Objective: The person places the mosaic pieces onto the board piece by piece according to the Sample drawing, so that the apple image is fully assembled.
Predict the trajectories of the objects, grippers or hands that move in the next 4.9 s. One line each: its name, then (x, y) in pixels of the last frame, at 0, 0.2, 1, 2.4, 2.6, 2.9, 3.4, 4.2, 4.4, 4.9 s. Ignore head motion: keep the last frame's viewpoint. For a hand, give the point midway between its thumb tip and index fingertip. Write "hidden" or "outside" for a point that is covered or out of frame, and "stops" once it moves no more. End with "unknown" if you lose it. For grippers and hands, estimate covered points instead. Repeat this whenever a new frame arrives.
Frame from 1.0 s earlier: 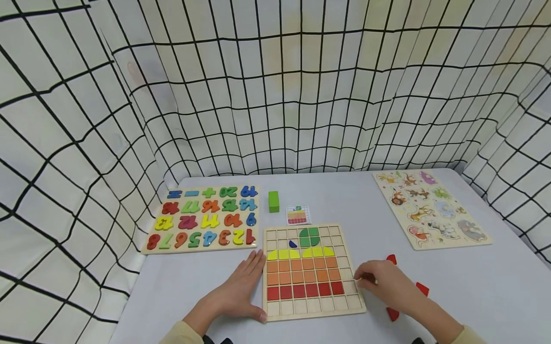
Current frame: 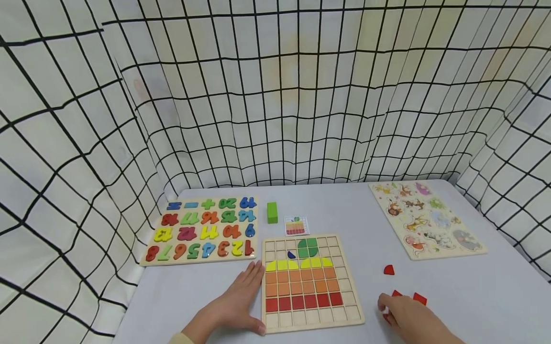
red quarter-circle tile: (387, 317) (365, 308) (272, 315) stops
red square tile: (397, 294) (397, 294) (397, 294) (397, 294) (397, 294) (397, 294) (395, 293) (288, 316) stops
right hand: (366, 314) (347, 306) (261, 311) (279, 310) (321, 284) (373, 283) (376, 291) (275, 313) (273, 312) (278, 307)

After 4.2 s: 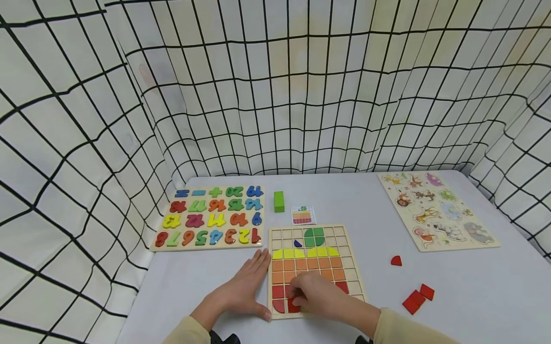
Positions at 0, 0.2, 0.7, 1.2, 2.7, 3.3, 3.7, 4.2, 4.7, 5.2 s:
red square tile: (412, 305) (412, 305) (412, 305) (412, 305) (307, 303) stops
red square tile: (418, 298) (418, 298) (418, 298) (418, 298) (418, 298) (418, 298) (418, 298) (419, 297) (388, 290) (323, 299)
right hand: (281, 301) (279, 300) (284, 295) (376, 287) (296, 299) (295, 300) (345, 283) (403, 300) (375, 292) (312, 296)

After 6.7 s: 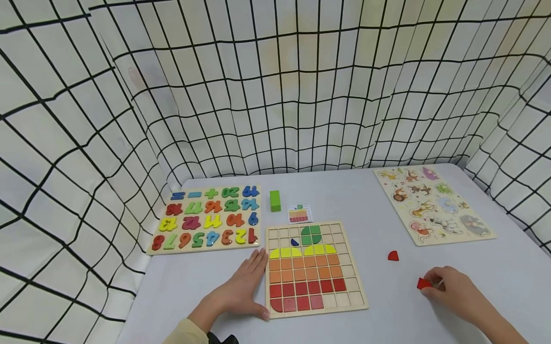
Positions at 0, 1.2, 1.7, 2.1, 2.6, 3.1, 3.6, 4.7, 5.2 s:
red square tile: (424, 284) (330, 300) stops
red quarter-circle tile: (393, 256) (393, 256) (393, 256) (393, 256) (394, 258) (388, 259) (355, 280) (348, 276) (343, 298)
right hand: (408, 285) (318, 296) (332, 279) (375, 260) (378, 263) (369, 264) (341, 276) (336, 275) (333, 296)

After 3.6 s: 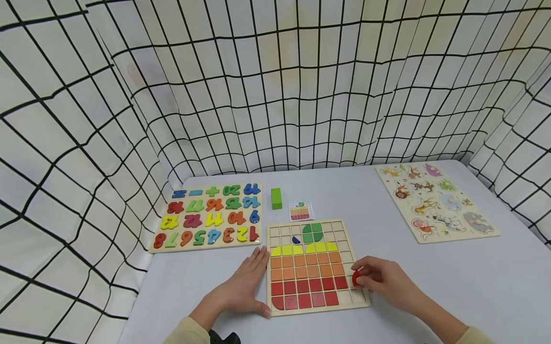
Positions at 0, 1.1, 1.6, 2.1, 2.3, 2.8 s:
red quarter-circle tile: (356, 278) (350, 274) (345, 296) (344, 296) (344, 297) hidden
right hand: (343, 275) (338, 274) (334, 294) stops

